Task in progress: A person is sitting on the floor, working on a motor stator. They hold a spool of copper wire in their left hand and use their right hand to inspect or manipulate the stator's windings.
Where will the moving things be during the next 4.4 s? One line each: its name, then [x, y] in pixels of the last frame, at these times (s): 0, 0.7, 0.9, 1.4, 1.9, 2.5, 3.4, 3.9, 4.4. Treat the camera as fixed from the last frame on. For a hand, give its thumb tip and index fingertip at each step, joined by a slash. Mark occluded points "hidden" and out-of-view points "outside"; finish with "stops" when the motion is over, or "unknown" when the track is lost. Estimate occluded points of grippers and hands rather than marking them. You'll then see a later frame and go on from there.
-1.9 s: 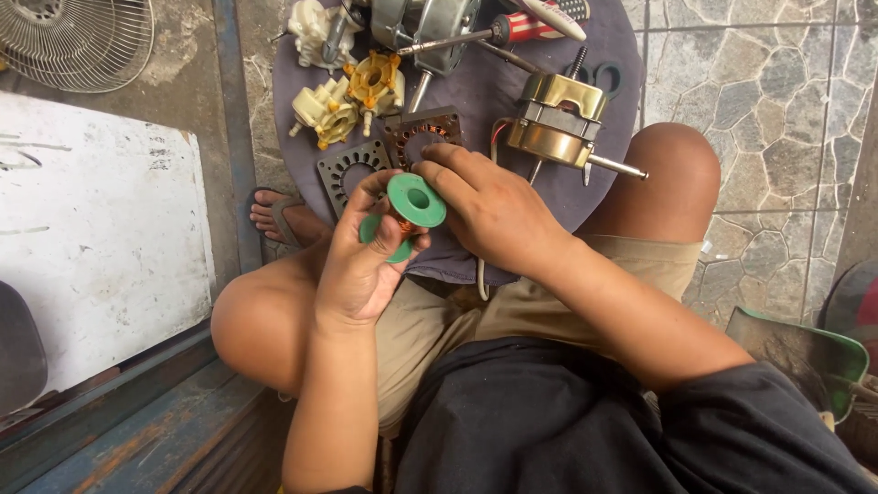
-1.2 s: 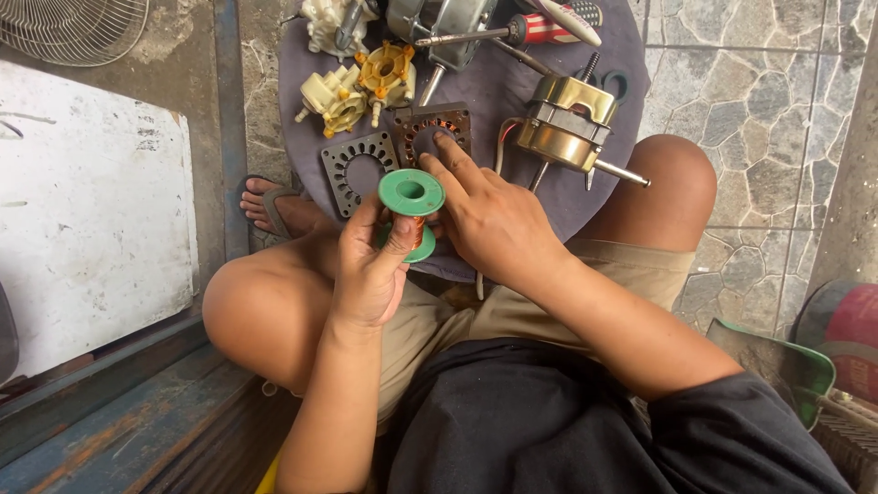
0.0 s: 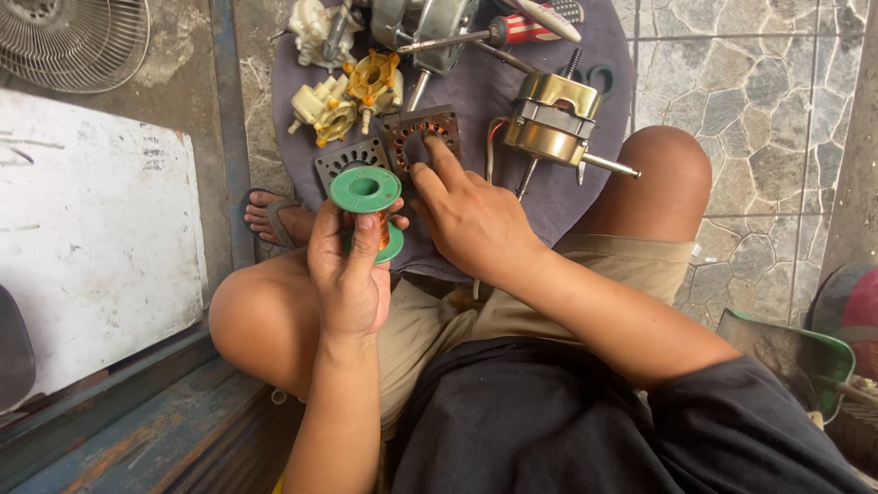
green spool of copper wire: [372, 215] [343, 220] [334, 227] [332, 232] [388, 236] [352, 213] [331, 206] [405, 242] [398, 214]
left hand: [369, 213]/[365, 186] [337, 217]/[328, 184] [324, 224]/[321, 191] [327, 227]/[319, 197] [398, 221]/[391, 232] [336, 201]/[345, 185] [332, 197]/[306, 175] [421, 242]/[406, 234] [397, 208]/[396, 192]
right hand: [422, 197]/[420, 172] [430, 190]/[423, 178] [422, 212]/[421, 202] [419, 196]/[421, 182] [420, 181]/[411, 180] [430, 205]/[417, 183] [426, 213]/[419, 203] [416, 182]/[403, 179] [437, 202]/[420, 163]

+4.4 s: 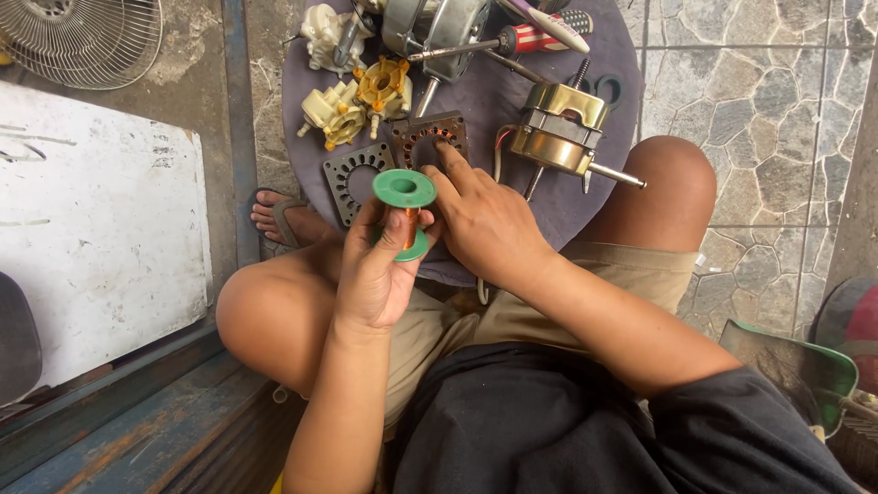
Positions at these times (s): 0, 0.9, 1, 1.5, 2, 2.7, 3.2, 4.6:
green spool of copper wire: [405, 217] [359, 216] [357, 214] [347, 212] [336, 208] [326, 216] [393, 232] [343, 205]
left hand: [404, 210]/[403, 195] [351, 207]/[352, 185] [347, 206]/[348, 182] [342, 205]/[334, 183] [338, 201]/[313, 182] [322, 206]/[301, 183] [410, 214]/[406, 225] [348, 195]/[334, 174]
right hand: [444, 205]/[428, 166] [423, 205]/[421, 186] [417, 206]/[419, 178] [422, 218]/[414, 181] [439, 216]/[427, 208] [420, 215]/[421, 192] [439, 205]/[428, 207] [448, 222]/[435, 203]

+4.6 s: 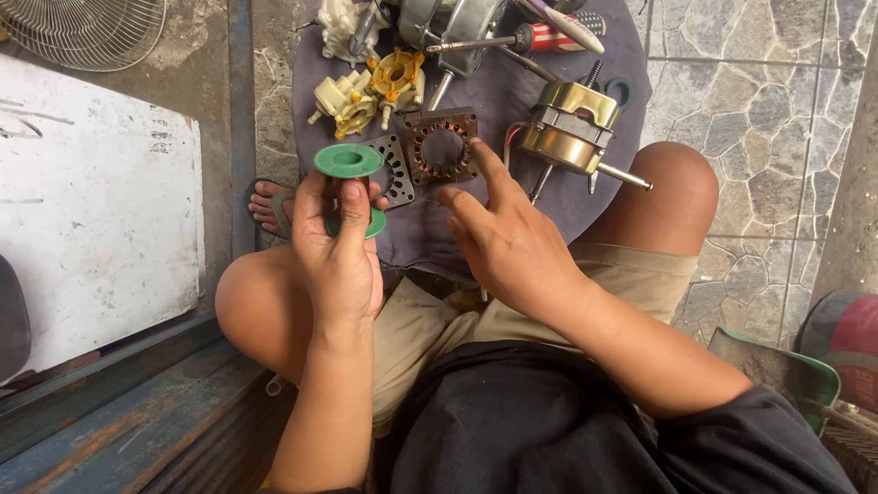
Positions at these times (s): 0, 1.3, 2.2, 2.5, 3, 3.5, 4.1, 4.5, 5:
green spool of copper wire: [351, 193] [287, 186] [320, 185] [278, 181] [306, 183] [285, 182] [327, 200] stops
left hand: [357, 183]/[343, 161] [277, 179]/[254, 159] [316, 178]/[290, 160] [265, 171]/[241, 153] [298, 174]/[274, 161] [276, 172]/[253, 158] [336, 190]/[310, 174] [363, 181]/[316, 167] [297, 189]/[310, 158]
right hand: [457, 214]/[445, 194] [450, 190]/[449, 181] [454, 231]/[463, 232] [457, 208]/[466, 203] [443, 216]/[454, 213] [466, 193]/[483, 197] [433, 198]/[454, 213] [452, 249]/[480, 254] [445, 230]/[429, 217]

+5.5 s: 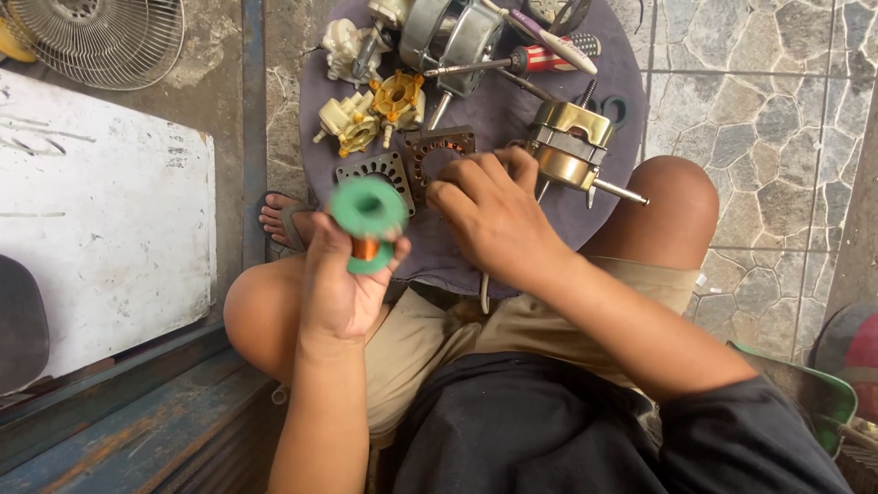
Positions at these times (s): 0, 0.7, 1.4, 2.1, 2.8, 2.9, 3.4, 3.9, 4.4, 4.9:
green spool of copper wire: [368, 231] [365, 218] [396, 227] [386, 239] [385, 256] [386, 257] [391, 251] [344, 257] [347, 261] [328, 240]
left hand: [318, 213]/[361, 204] [363, 213]/[358, 191] [407, 232]/[394, 220] [382, 228]/[387, 214] [377, 261]/[379, 230] [379, 263]/[380, 229] [383, 260]/[382, 229] [326, 272]/[324, 229] [331, 279]/[327, 238] [313, 247]/[306, 212]
right hand: [429, 196]/[432, 192] [432, 200]/[434, 190] [427, 195]/[422, 186] [437, 192]/[431, 189] [441, 206]/[436, 201] [445, 204]/[440, 199] [433, 199]/[435, 195] [437, 214]/[434, 210] [434, 206]/[433, 205] [439, 233]/[438, 231]

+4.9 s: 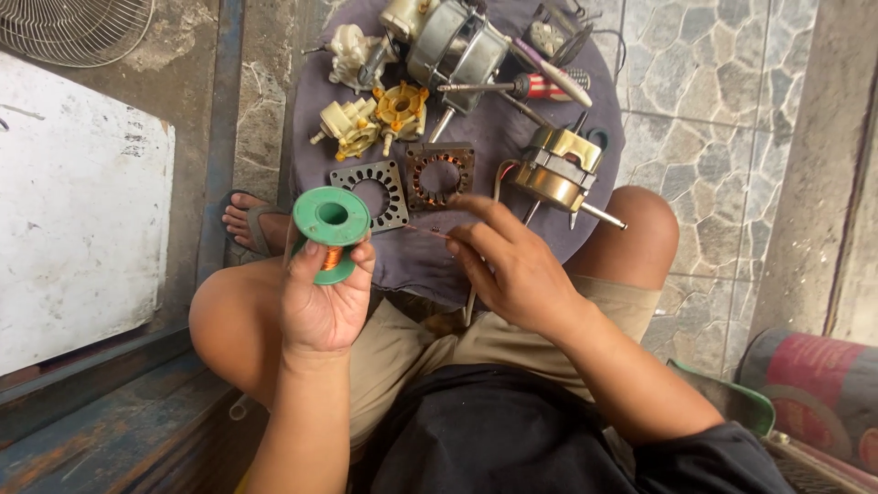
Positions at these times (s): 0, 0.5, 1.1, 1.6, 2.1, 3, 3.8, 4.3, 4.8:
green spool of copper wire: [332, 240] [311, 242] [308, 246] [324, 248] [354, 182] [419, 246] [385, 205] [369, 196] [386, 199]
left hand: [316, 246]/[311, 210] [295, 244]/[289, 206] [296, 251]/[290, 218] [312, 254]/[309, 226] [378, 185]/[353, 174] [428, 231]/[417, 224] [378, 202]/[386, 183] [354, 193]/[364, 178] [406, 193]/[396, 190]
right hand: [451, 242]/[450, 240] [438, 231]/[444, 232] [446, 216]/[454, 224] [425, 213]/[438, 221] [429, 234]/[432, 231] [453, 171]/[439, 170] [452, 198]/[449, 192] [429, 191]/[429, 185] [436, 192]/[425, 193]

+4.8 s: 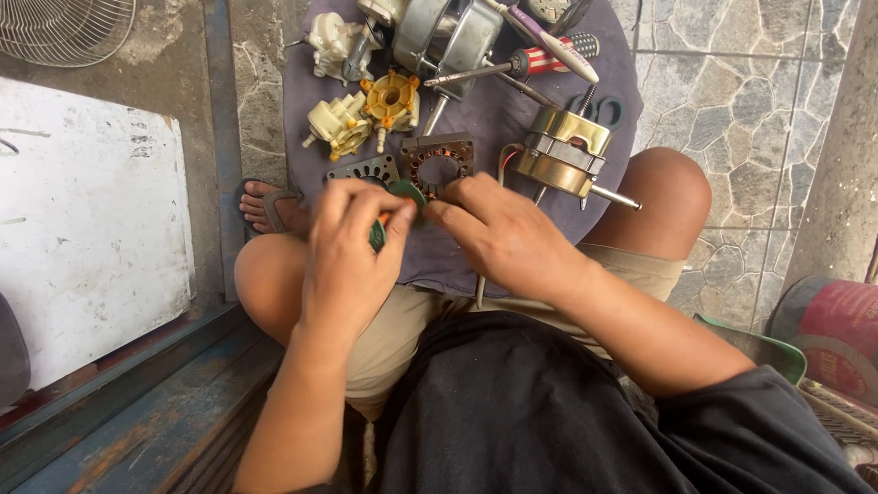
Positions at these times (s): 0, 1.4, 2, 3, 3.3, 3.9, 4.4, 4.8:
green spool of copper wire: [391, 217] [371, 211] [367, 211] [404, 228] [396, 220] [359, 217] [394, 210] [411, 243]
left hand: [411, 209]/[401, 207] [377, 209]/[370, 187] [369, 210]/[365, 184] [400, 221]/[401, 194] [394, 219]/[393, 191] [344, 212]/[346, 196] [417, 206]/[400, 194] [429, 237]/[421, 227]
right hand: [443, 211]/[431, 211] [449, 215]/[439, 204] [430, 215]/[434, 190] [453, 205]/[438, 182] [454, 211]/[448, 205] [454, 215]/[443, 211] [441, 217]/[432, 215] [452, 204]/[434, 202]

